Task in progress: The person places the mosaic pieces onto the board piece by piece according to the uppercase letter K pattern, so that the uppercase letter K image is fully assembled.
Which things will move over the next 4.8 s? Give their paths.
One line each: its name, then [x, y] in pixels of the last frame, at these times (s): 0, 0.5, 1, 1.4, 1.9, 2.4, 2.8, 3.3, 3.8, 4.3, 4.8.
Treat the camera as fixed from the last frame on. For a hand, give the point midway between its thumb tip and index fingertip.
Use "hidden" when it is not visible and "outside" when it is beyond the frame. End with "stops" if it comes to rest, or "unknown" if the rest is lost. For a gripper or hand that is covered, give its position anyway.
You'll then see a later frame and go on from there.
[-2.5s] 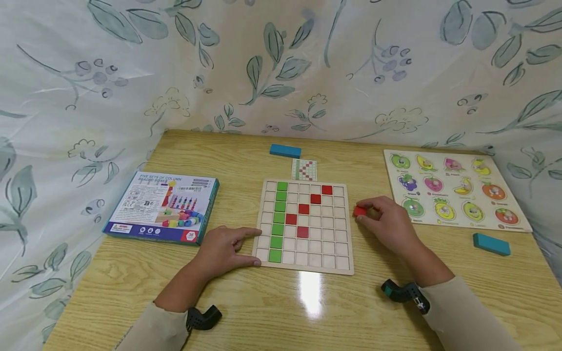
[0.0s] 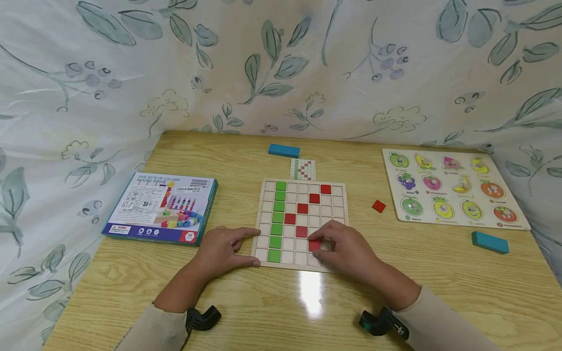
red square mosaic tile: [378, 206] [378, 206] [378, 206] [378, 206] [379, 206] [379, 206] [378, 206] [376, 209] [374, 212] [374, 214] [348, 232]
right hand: [314, 248] [313, 249] [322, 239] [342, 226] [367, 212] [379, 206] [382, 208] [380, 211] [378, 214] [377, 216] [350, 235]

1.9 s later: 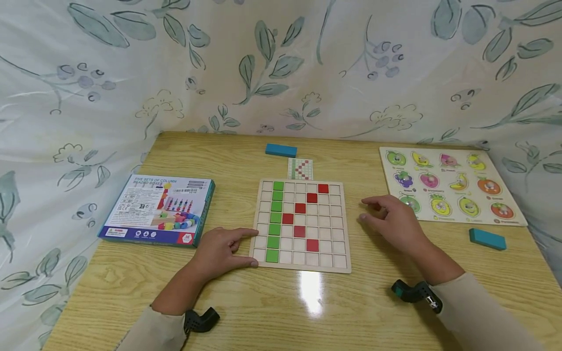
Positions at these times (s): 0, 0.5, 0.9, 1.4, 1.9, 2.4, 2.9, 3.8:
red square mosaic tile: [376, 204] [376, 204] [376, 205] [373, 207] [372, 210] [372, 212] [346, 231] [327, 258]
right hand: [365, 210] [376, 204] [380, 206] [378, 210] [376, 213] [375, 215] [348, 234] [327, 262]

